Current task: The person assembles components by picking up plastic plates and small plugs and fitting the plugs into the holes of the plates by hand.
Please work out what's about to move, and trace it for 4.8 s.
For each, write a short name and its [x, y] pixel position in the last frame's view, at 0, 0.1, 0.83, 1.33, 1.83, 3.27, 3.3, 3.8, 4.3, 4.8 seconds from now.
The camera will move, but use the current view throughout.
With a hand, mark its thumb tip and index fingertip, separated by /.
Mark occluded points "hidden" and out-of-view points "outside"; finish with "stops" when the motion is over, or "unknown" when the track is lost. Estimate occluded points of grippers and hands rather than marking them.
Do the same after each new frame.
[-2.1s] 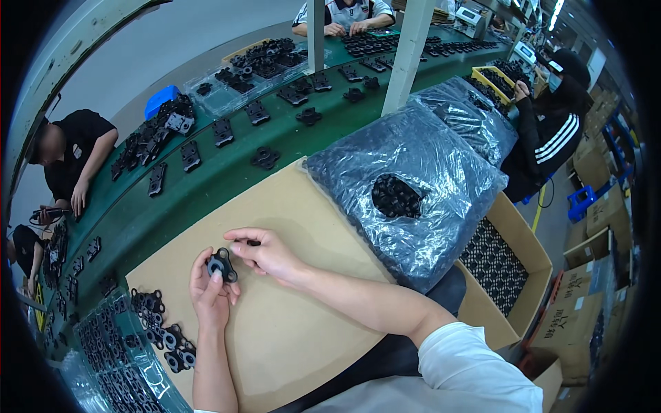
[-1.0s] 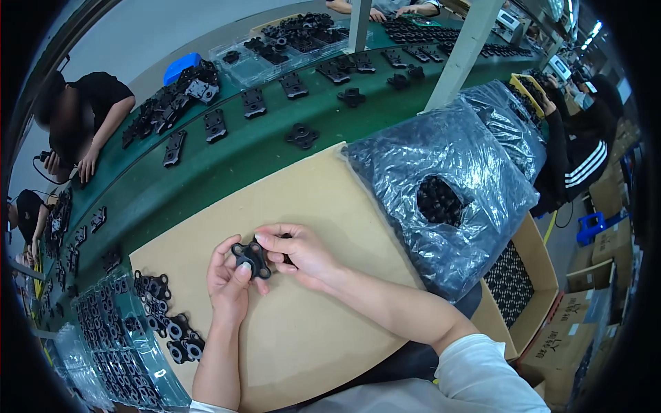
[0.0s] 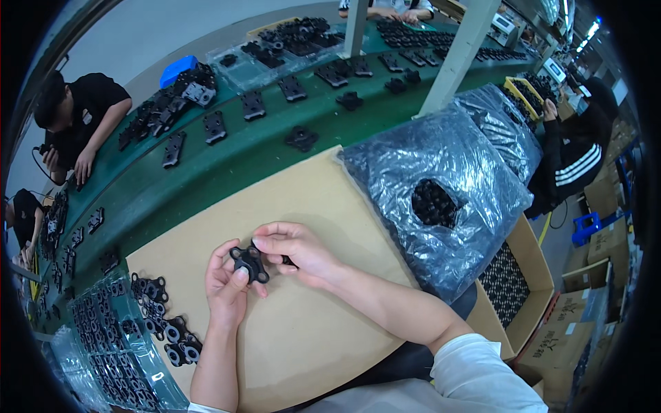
right hand: [259, 238]/[254, 248] [256, 241]/[251, 252] [257, 242]/[252, 248] [269, 230]/[258, 230] [268, 232]/[255, 227] [262, 241]/[254, 243] [262, 238]/[254, 239] [268, 229]/[259, 223] [258, 240]/[247, 234] [259, 242]/[250, 244]

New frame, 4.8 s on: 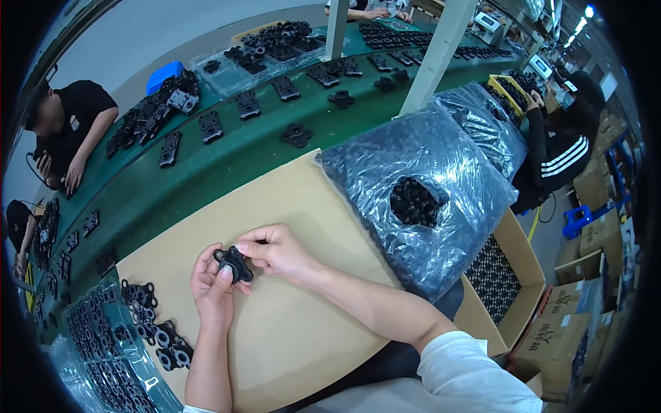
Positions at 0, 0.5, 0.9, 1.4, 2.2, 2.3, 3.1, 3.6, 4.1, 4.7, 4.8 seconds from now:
black four-holed plastic plate: [233, 264] [229, 273] [233, 269] [225, 272] [223, 270] [230, 270] [231, 271] [245, 158] [245, 143] stops
handful of small black plugs: [268, 257] [270, 253] [271, 249] [270, 256] [265, 260] [266, 260] [274, 262] [288, 229] [286, 199] stops
left hand: [229, 271]/[219, 245] [224, 275]/[214, 250] [236, 272]/[223, 247] [230, 267]/[219, 240] [232, 263]/[223, 243] [237, 263]/[229, 243] [241, 264]/[231, 242] [236, 265]/[229, 242] [256, 271]/[252, 255] [151, 293]/[128, 281] [162, 290]/[136, 278]
right hand: [245, 247]/[237, 249] [234, 260]/[227, 260] [252, 240]/[248, 236] [248, 236]/[240, 238] [250, 239]/[243, 246] [248, 240]/[244, 247] [247, 232]/[250, 246] [275, 204]/[265, 210] [313, 170]/[286, 173] [308, 169]/[287, 174] [307, 169]/[286, 174]

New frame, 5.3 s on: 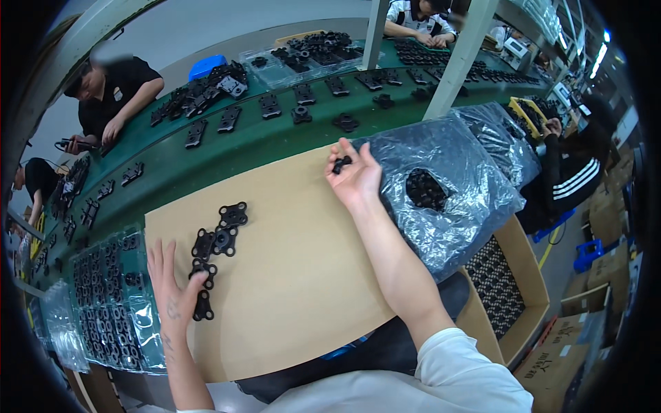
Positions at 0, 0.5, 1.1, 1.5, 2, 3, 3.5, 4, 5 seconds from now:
black four-holed plastic plate: [203, 244] [209, 222] [212, 221] [293, 227] [268, 217] [271, 210] stops
black four-holed plastic plate: [202, 306] [201, 269] [205, 269] [197, 268] stops
handful of small black plugs: [341, 164] hidden hidden hidden hidden hidden hidden [406, 162] [303, 216]
left hand: [203, 278]/[177, 248] [205, 246]/[188, 219] [207, 225]/[205, 209] [278, 219]/[288, 218] [252, 213]/[264, 209] [258, 206]/[272, 198] [260, 207]/[274, 199] [261, 212]/[267, 198] [268, 216]/[262, 196]
right hand: [363, 144]/[343, 141] [418, 129]/[411, 158] [421, 180]/[428, 180] [416, 185]/[423, 177] [416, 191]/[417, 180] [415, 188]/[414, 182] [422, 182]/[422, 177] [404, 143]/[400, 135] [287, 197]/[279, 195]

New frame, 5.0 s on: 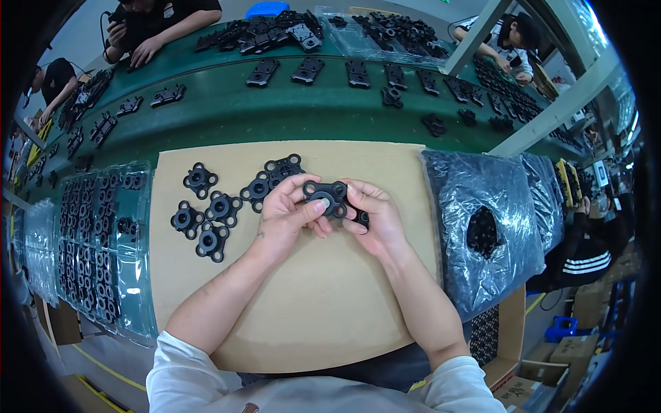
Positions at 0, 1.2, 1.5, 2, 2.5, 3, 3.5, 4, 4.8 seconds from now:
black four-holed plastic plate: [324, 199] [320, 203] [328, 207] [321, 206] [322, 206] [318, 207] [309, 207] [321, 203] [322, 206]
handful of small black plugs: [360, 217] [360, 209] [359, 215] [342, 221] [352, 220] [361, 206] [360, 217] stops
right hand: [349, 188]/[339, 182] [358, 178]/[346, 174] [350, 186]/[337, 187] [338, 190]/[327, 200] [345, 190]/[339, 199] [358, 179]/[351, 179] [350, 189]/[342, 179] [338, 197]/[327, 192] [342, 191]/[335, 191]

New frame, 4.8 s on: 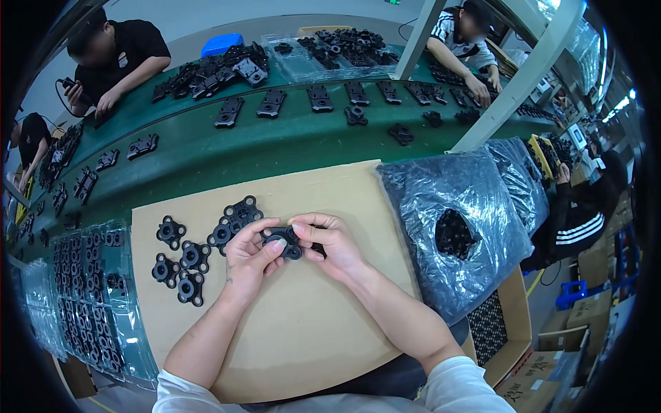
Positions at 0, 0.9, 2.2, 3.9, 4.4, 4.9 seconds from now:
black four-holed plastic plate: [282, 242] [282, 242] [283, 243] [320, 135] [337, 131] [337, 131]
handful of small black plugs: [318, 249] [325, 250] [320, 249] [357, 210] [349, 211] [348, 220]
left hand: [279, 245]/[276, 220] [282, 248]/[273, 217] [283, 252]/[278, 219] [271, 237]/[278, 217] [278, 243]/[285, 229] [284, 244]/[291, 230]
right hand: [298, 225]/[292, 225] [304, 231]/[295, 234] [305, 225]/[297, 217] [364, 176]/[351, 174] [353, 185]/[334, 184] [345, 195]/[328, 189]

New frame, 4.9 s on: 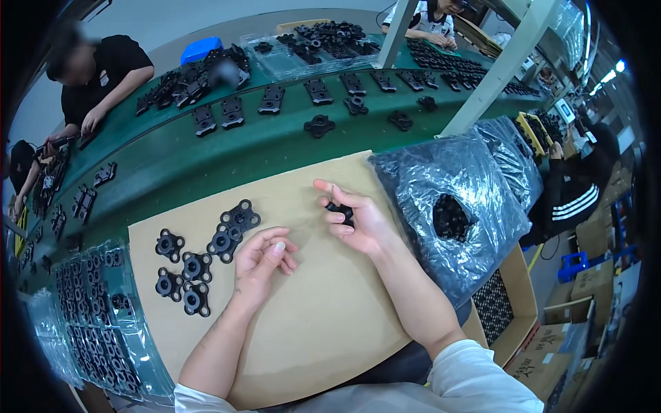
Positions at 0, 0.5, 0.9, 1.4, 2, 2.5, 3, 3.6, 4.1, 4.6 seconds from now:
black four-holed plastic plate: [240, 218] [240, 218] [240, 218] [240, 218] [245, 219] [265, 232] [265, 232] [276, 237] [274, 237] [278, 242]
handful of small black plugs: [341, 213] [350, 221] [380, 222] [355, 207] [343, 206] [321, 238] [323, 233] [313, 232] [311, 241] [318, 230]
left hand: [280, 245]/[285, 230] [280, 246]/[287, 230] [277, 247]/[284, 230] [252, 240]/[235, 212] [248, 239]/[238, 214] [248, 230]/[269, 229] [265, 244]/[260, 221] [277, 245]/[273, 222] stops
right hand: [335, 189]/[317, 185] [350, 201]/[319, 181] [384, 213]/[345, 177] [348, 195]/[338, 175] [343, 197]/[335, 178] [305, 226]/[292, 209] [307, 217]/[296, 207] [304, 210]/[293, 206] [296, 227]/[289, 230] [294, 227]/[289, 232]

